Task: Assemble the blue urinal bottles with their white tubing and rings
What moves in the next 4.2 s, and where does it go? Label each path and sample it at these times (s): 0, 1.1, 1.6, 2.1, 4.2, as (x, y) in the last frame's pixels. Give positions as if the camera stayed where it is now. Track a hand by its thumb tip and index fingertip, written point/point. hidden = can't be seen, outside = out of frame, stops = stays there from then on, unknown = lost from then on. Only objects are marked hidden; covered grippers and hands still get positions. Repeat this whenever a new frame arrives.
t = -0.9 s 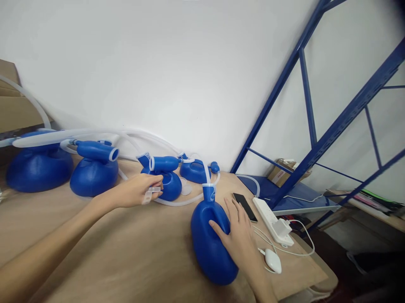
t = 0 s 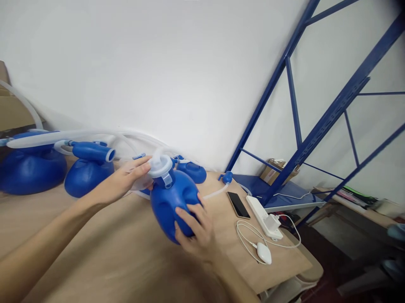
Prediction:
blue urinal bottle with white lid: (175, 202) hidden (175, 195) (187, 207) (197, 199)
clear plastic cap with strap: (142, 181) hidden (155, 185) (177, 186) (186, 180)
long white corrugated tube: (243, 178) (243, 178) (242, 172) (258, 155) hidden
right hand: (182, 221)/(175, 209) (244, 186)/(246, 187) (246, 182)/(247, 183) (263, 155)/(260, 158) unknown

